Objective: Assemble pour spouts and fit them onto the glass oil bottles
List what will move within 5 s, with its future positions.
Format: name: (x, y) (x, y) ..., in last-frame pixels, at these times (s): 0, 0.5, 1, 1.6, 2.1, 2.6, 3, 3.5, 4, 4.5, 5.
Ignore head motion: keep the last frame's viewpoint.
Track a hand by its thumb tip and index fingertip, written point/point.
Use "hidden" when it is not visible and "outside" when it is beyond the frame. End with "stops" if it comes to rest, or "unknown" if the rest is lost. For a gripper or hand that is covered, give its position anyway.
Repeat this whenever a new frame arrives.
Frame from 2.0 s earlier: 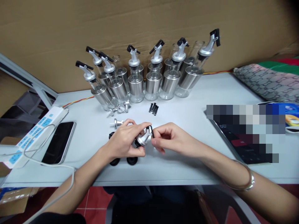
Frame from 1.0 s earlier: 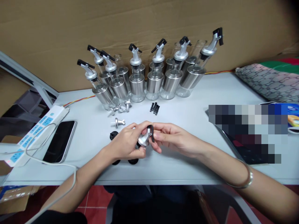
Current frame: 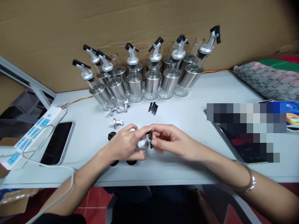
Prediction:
silver pour spout with black lever: (144, 142) (143, 144) (142, 145) (143, 144) (141, 140) (256, 25) (209, 41) hidden (154, 80) (156, 74) (147, 80)
glass oil bottle with steel sleeve: (188, 62) (188, 62) (188, 62) (188, 62) (188, 62) (188, 62) (186, 65) outside (140, 125) (142, 125) (143, 126)
left hand: (141, 145)/(155, 128) (141, 146)/(156, 129) (141, 148)/(152, 128) (143, 148)/(154, 127) (138, 141)/(150, 124) (134, 129)/(142, 113) (133, 126)/(140, 114) (127, 121)/(130, 106) (152, 145)/(147, 127) (153, 144)/(147, 128) (153, 143)/(146, 125)
right hand: (148, 143)/(154, 146) (146, 144)/(149, 148) (145, 149)/(153, 149) (145, 149)/(151, 148) (142, 145)/(141, 139) (231, 31)/(231, 21) (202, 47)/(200, 44) unknown

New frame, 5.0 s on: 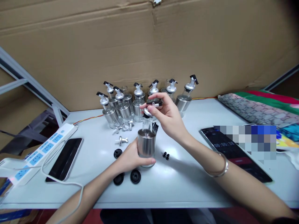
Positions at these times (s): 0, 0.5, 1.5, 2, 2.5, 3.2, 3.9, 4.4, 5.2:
silver pour spout with black lever: (151, 109) (154, 112) (152, 119) (157, 114) (209, 82) (194, 85) (191, 84) stops
glass oil bottle with steel sleeve: (147, 144) (149, 145) (149, 147) (151, 145) (189, 108) (184, 107) (182, 104) stops
left hand: (156, 160)/(149, 143) (156, 163)/(150, 143) (157, 164)/(151, 145) (157, 162)/(151, 142) (152, 157)/(152, 139) (150, 156)/(154, 153) (153, 157)/(151, 159) (131, 135)/(132, 138) (117, 125)/(120, 126)
right hand: (147, 105)/(150, 101) (149, 103)/(151, 102) (149, 110)/(151, 112) (144, 116)/(153, 107) (192, 86)/(206, 74) (185, 88)/(194, 81) (183, 107)/(189, 100) unknown

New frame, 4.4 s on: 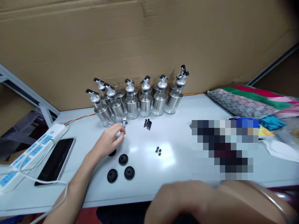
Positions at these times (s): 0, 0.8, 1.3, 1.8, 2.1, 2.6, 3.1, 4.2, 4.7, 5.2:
silver spout body: (118, 134) (114, 140) (114, 140) hidden hidden hidden hidden (121, 134) (123, 137) (139, 145)
black round stopper: (113, 152) (113, 152) (116, 148) (119, 143) (121, 141) (122, 142) (124, 144) (132, 144) (130, 147) hidden
black round stopper: (112, 175) (111, 177) (114, 168) (117, 160) (119, 155) stops
left hand: (122, 134)/(124, 137) (109, 124)/(112, 125) (117, 130)/(118, 131) (114, 138)/(117, 139) (119, 133)/(117, 136) (116, 124)/(115, 128) (116, 124)/(115, 128) (118, 126)/(123, 133) (125, 138)/(125, 133) (144, 157)/(141, 150)

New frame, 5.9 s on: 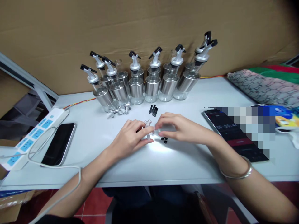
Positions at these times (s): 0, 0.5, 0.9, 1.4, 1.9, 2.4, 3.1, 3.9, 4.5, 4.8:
left hand: (153, 140)/(153, 130) (153, 141)/(154, 132) (153, 141)/(154, 133) (152, 140)/(155, 131) (152, 140)/(155, 131) (152, 140)/(154, 130) (150, 137)/(154, 129) (146, 134)/(151, 126) (151, 139)/(151, 132) (151, 139)/(152, 133)
right hand: (157, 132)/(156, 132) (156, 127)/(157, 127) (159, 126)/(157, 128) (157, 121)/(158, 119) (155, 121)/(156, 118) (155, 121)/(152, 117) (153, 123)/(150, 122) (159, 122)/(156, 121) (155, 122)/(155, 120) (155, 124)/(156, 120)

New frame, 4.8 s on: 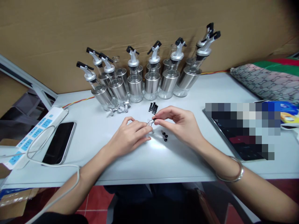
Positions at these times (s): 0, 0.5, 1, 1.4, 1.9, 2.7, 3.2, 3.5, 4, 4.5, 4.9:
silver spout body: (149, 126) (151, 126) (153, 127) (162, 117) (160, 117) (162, 116) (153, 132) (153, 129) (161, 122) (161, 120) (161, 117)
black round stopper: hidden hidden hidden (137, 129) (137, 129) (137, 129) (140, 133) (143, 131) (148, 123) (150, 125) (149, 123)
small black spout cap: (154, 119) (155, 119) (157, 120) (169, 108) (167, 109) (168, 108) (158, 124) (159, 121) (167, 112) (167, 111) (169, 107)
left hand: (150, 137)/(152, 131) (151, 137)/(153, 129) (152, 141)/(155, 127) (125, 115)/(125, 106) (125, 116)/(128, 110) (130, 118)/(132, 116) (138, 123)/(143, 123) (142, 129)/(144, 122) (141, 127)/(147, 124) (139, 128)/(149, 127) (143, 127)/(147, 124)
right hand: (154, 122)/(156, 118) (154, 115)/(146, 120) (155, 115)/(149, 121) (165, 103)/(158, 111) (164, 104)/(158, 111) (165, 102)/(160, 109) (157, 119)/(149, 126) (158, 115)/(151, 123) (165, 106)/(158, 114) (164, 106)/(158, 114) (169, 102)/(160, 109)

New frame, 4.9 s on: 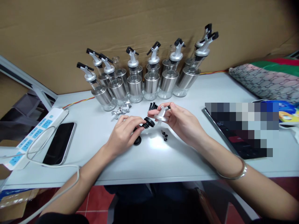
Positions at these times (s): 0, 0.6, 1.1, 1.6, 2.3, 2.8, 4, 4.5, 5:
silver spout body: (161, 116) (156, 117) (155, 121) (153, 123) (149, 128) (148, 135) (150, 136) stops
black round stopper: (149, 123) (150, 125) (149, 128) (147, 129) (142, 134) (140, 140) (142, 142) (146, 140) (147, 142)
small black spout cap: (169, 107) (166, 110) (163, 115) (162, 116) (161, 123) (158, 128) (157, 129) (159, 126) (162, 131)
left hand: (143, 127)/(147, 124) (144, 129)/(145, 127) (144, 132)/(154, 117) (144, 135)/(152, 118) (143, 142)/(153, 121) (140, 150)/(148, 134) (145, 152)/(149, 139) (146, 149)/(149, 136) (147, 149)/(149, 137)
right hand: (168, 102)/(160, 109) (164, 106)/(158, 112) (162, 111)/(158, 114) (162, 112)/(156, 115) (162, 121)/(155, 122) (158, 127)/(150, 130) (157, 127)/(151, 131) (158, 125)/(152, 128) (161, 131)/(154, 129)

